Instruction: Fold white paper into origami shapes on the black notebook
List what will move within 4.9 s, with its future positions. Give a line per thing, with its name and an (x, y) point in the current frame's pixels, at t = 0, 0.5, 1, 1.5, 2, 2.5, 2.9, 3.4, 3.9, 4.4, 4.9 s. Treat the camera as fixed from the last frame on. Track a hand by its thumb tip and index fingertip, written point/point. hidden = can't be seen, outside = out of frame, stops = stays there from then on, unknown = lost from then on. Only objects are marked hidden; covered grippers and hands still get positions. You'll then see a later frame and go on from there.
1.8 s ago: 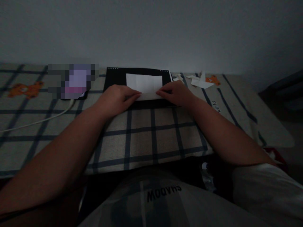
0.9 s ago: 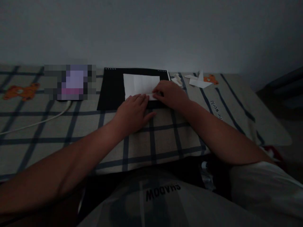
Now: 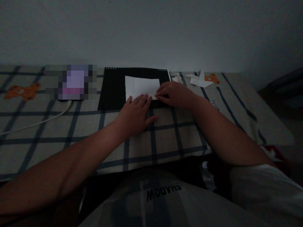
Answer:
right hand: (158, 97)/(155, 100) (158, 98)/(156, 101) (159, 99)/(156, 101) (159, 97)/(157, 99) (156, 100)/(156, 102) (156, 100)/(155, 101) (156, 99)/(154, 101) (156, 99)/(154, 100) (155, 102)/(154, 104) (157, 102)/(158, 103) (158, 101)/(160, 99)

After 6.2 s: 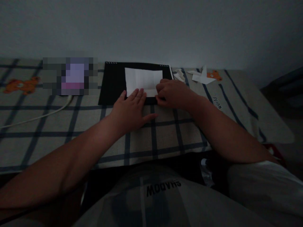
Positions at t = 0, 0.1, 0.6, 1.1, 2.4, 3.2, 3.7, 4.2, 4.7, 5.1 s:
white sheet of paper: (143, 83) (143, 83) (143, 82) (143, 83) (144, 85) (146, 89) (146, 94) (143, 95) (142, 90) (143, 89)
left hand: (154, 111)/(146, 93) (153, 112)/(144, 93) (150, 112)/(138, 92) (145, 110)/(126, 93) (147, 105)/(148, 91) (140, 97)/(140, 89) (139, 96)/(140, 90) (130, 86)/(136, 84) (126, 82)/(128, 80) (131, 89)/(133, 86)
right hand: (157, 96)/(156, 97) (157, 96)/(156, 98) (157, 97)/(157, 99) (157, 97)/(157, 100) (155, 100)/(148, 101) (153, 102)/(149, 100) (155, 102)/(150, 99) (155, 102)/(150, 101) (152, 102)/(151, 103) (152, 101)/(152, 102)

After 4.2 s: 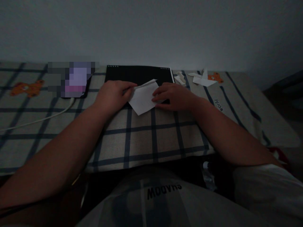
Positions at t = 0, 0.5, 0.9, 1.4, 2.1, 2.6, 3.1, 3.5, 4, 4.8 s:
white sheet of paper: (144, 97) (143, 92) (144, 92) (145, 96) (148, 99) (148, 99) (148, 99) (146, 95) (147, 90) (145, 86)
left hand: (132, 89)/(137, 86) (127, 84)/(130, 83) (133, 91)/(134, 89) (136, 95)/(137, 86) (138, 97)/(144, 88) (136, 97)/(142, 87) (136, 97)/(142, 89) (136, 94)/(141, 89) (143, 108)/(144, 104) (139, 98)/(143, 97)
right hand: (156, 105)/(151, 104) (153, 105)/(152, 106) (153, 104)/(153, 105) (152, 109)/(147, 92) (155, 100)/(147, 89) (158, 96)/(148, 88) (158, 95)/(149, 90) (154, 106)/(152, 101) (157, 106)/(150, 98) (158, 96)/(158, 101)

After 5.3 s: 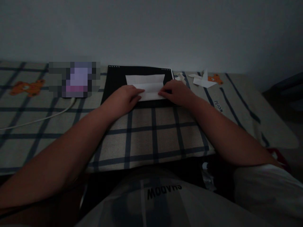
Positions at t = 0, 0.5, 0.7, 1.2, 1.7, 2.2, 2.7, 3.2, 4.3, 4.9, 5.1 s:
left hand: (140, 97)/(144, 92) (151, 108)/(154, 98) (156, 116)/(155, 98) stops

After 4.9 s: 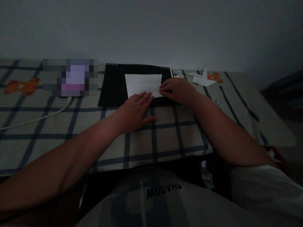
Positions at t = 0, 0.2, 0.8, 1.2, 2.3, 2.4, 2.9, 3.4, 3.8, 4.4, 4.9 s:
left hand: (156, 116)/(153, 97) (156, 116)/(152, 97) (156, 117)/(152, 97) (157, 116)/(152, 97) (157, 117)/(152, 96) (157, 117)/(152, 97) (157, 117)/(152, 97) (157, 117)/(152, 97) (157, 117)/(153, 97) (154, 116)/(149, 96) (149, 120)/(142, 98)
right hand: (160, 92)/(155, 93) (160, 92)/(156, 93) (160, 92)/(157, 94) (161, 92)/(156, 94) (157, 98)/(154, 100) (157, 100)/(154, 101) (160, 97)/(160, 101) (163, 96)/(163, 98) (158, 98)/(158, 101) stops

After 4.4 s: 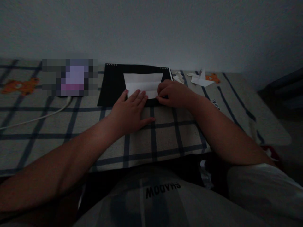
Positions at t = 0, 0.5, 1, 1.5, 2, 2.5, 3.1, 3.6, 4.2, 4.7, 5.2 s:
white sheet of paper: (143, 86) (143, 86) (143, 86) (144, 86) (146, 88) (143, 90) (141, 91) (147, 99) (140, 74) (146, 83) (147, 96)
left hand: (153, 116)/(149, 96) (148, 120)/(142, 98) (148, 117)/(134, 103) (142, 99)/(142, 95) (139, 99)/(143, 96) (131, 93)/(137, 95) (139, 101)/(142, 88) (145, 108)/(148, 102) (136, 75)/(140, 83) (141, 87)/(142, 86) (141, 86)/(140, 89)
right hand: (158, 98)/(158, 103) (157, 98)/(159, 102) (157, 98)/(159, 102) (156, 97)/(154, 98) (152, 97)/(149, 94) (154, 96)/(147, 91) (152, 100)/(145, 95) (156, 98)/(151, 101) (151, 88)/(146, 87) stops

